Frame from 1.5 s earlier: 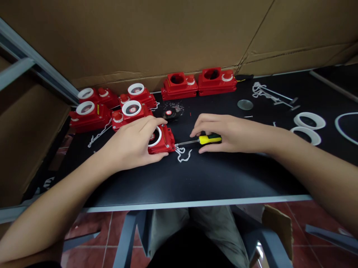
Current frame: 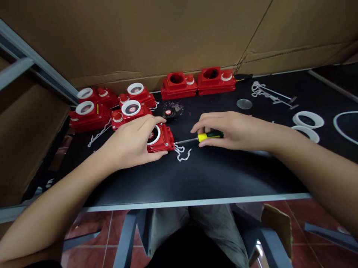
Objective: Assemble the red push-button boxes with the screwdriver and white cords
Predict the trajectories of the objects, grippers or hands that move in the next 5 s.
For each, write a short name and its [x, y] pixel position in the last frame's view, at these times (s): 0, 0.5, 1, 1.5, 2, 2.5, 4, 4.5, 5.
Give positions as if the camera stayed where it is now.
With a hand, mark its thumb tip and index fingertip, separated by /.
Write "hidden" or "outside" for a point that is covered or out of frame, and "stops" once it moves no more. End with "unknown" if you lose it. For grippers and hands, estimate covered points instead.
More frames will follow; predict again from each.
yellow and green screwdriver: [204, 137] [202, 138] [202, 136] [202, 137] [204, 138] [204, 137] [208, 126] stops
red push-button box with white ring: [154, 138] [154, 139] [155, 139] [155, 139] [155, 139] [154, 139] [127, 142] stops
small T-shaped metal hammer: [280, 95] [280, 95] [280, 95] [280, 95] [280, 95] [280, 95] hidden hidden [328, 28]
left hand: [164, 150]/[164, 123] [163, 150]/[165, 124] [164, 150]/[165, 124] [164, 151]/[166, 125] [164, 151]/[165, 124] [164, 151]/[165, 124] [188, 161]/[192, 152] [193, 155]/[195, 156] [195, 135]/[185, 135]
right hand: [199, 145]/[191, 137] [198, 147]/[192, 140] [199, 144]/[190, 135] [200, 140]/[188, 135] [201, 142]/[194, 136] [201, 143]/[191, 134] [221, 101]/[221, 106] [265, 99]/[271, 91] [293, 51]/[281, 62]

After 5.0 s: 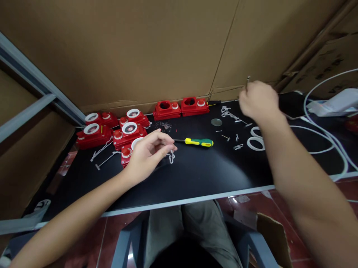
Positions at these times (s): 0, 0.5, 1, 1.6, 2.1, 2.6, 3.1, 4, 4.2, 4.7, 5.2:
white cord: [171, 156] [165, 159] [166, 165] [165, 160] [166, 151] [165, 150] [167, 150] [171, 154] [171, 153] [172, 156] [169, 158]
small T-shaped metal hammer: [248, 82] [182, 137] [175, 149] [174, 151] [171, 150] [171, 151] [172, 150] hidden hidden hidden hidden
left hand: [176, 146]/[170, 146] [174, 152]/[166, 147] [179, 159]/[171, 154] [176, 163]/[173, 162] [175, 158]/[163, 158] [170, 152]/[162, 157] [172, 150]/[164, 154] [166, 152]/[163, 160] [165, 151]/[163, 158] [164, 151]/[165, 158] [173, 156]/[170, 161]
right hand: [239, 89]/[236, 94] [172, 158]/[171, 152] [177, 157]/[175, 157] [178, 159]/[176, 159] [179, 152]/[186, 163] [178, 154]/[183, 164] [178, 154]/[184, 164] [181, 155]/[188, 162] [181, 155]/[189, 162] [181, 159]/[189, 164] [171, 166]/[174, 163]

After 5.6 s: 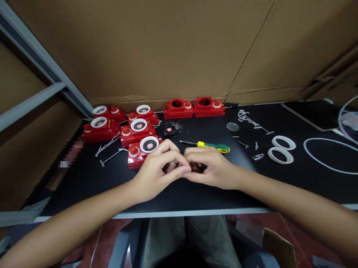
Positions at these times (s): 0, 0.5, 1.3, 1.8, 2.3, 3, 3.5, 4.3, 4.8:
white cord: [178, 163] [174, 165] [188, 155] [190, 155] [185, 155] [186, 158] [188, 160] [192, 158] [184, 155]
left hand: [190, 168]/[188, 172] [192, 168]/[182, 159] [186, 162]/[181, 169] [188, 166]/[189, 171] [187, 161]/[190, 163] [187, 163]/[189, 165] [187, 166]/[191, 167] [186, 169]/[190, 173] [185, 160]/[188, 161]
right hand: [179, 174]/[194, 175] [183, 164]/[179, 167] [191, 146]/[184, 153] [188, 144]/[192, 143] [183, 154]/[184, 152] [188, 161]/[185, 159] [195, 157]/[195, 160] [197, 151]/[190, 152] [191, 162]/[195, 171]

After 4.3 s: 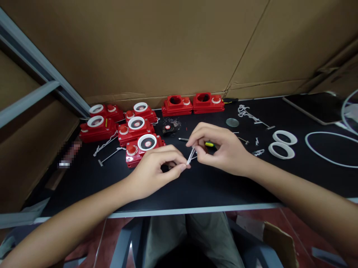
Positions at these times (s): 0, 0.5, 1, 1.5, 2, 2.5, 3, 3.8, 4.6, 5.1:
white cord: [191, 156] [182, 152] [182, 156] [182, 156] [183, 156] [186, 152] [189, 152] [184, 162] [189, 158] [189, 158]
left hand: [185, 167]/[189, 170] [183, 157]/[186, 159] [183, 160]/[182, 162] [183, 160]/[182, 161] [182, 159]/[182, 164] [183, 157]/[182, 161] [180, 160]/[183, 165] [179, 163]/[178, 175] [181, 164]/[183, 163] [182, 165]/[182, 165]
right hand: [195, 148]/[188, 149] [189, 159]/[193, 169] [189, 155]/[181, 157] [182, 163]/[185, 156] [184, 158]/[184, 156] [197, 147]/[189, 151] [195, 147]/[196, 150] [184, 163]/[207, 158] [187, 164]/[210, 154] [183, 168]/[209, 155]

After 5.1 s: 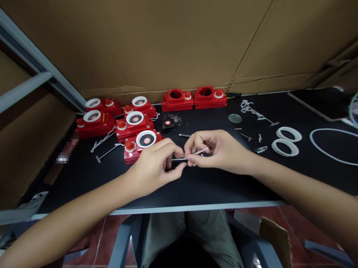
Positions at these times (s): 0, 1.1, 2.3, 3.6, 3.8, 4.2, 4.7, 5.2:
white cord: [190, 156] [180, 147] [185, 155] stops
left hand: [182, 162]/[182, 162] [179, 151]/[182, 157] [198, 164]/[186, 165] [184, 154]/[183, 158] [188, 160]/[184, 155] [183, 157]/[186, 154] [181, 154]/[180, 156] [186, 158]/[181, 159]
right hand: [184, 166]/[211, 153] [179, 156]/[185, 158] [185, 159]/[188, 158] [178, 165]/[187, 159] [179, 165]/[185, 158] [179, 166]/[185, 159] [179, 169]/[183, 157] [183, 160]/[187, 157]

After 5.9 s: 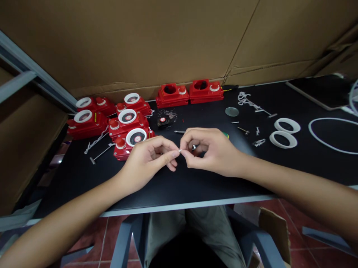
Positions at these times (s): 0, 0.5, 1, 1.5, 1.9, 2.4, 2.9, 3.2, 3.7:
left hand: [182, 154]/[178, 156] [186, 159]/[178, 160] [186, 151]/[176, 155] [184, 158]/[180, 156] [184, 156]/[178, 158] [180, 159]/[172, 158] [180, 155]/[172, 156] [180, 158]/[172, 158] [176, 158]/[169, 157]
right hand: [182, 156]/[184, 155] [175, 161]/[182, 154] [181, 149]/[180, 152] [185, 149]/[184, 156] [188, 149]/[187, 156] [189, 150]/[189, 155] [180, 161]/[175, 148] [180, 157]/[178, 157] [179, 158]/[177, 154]

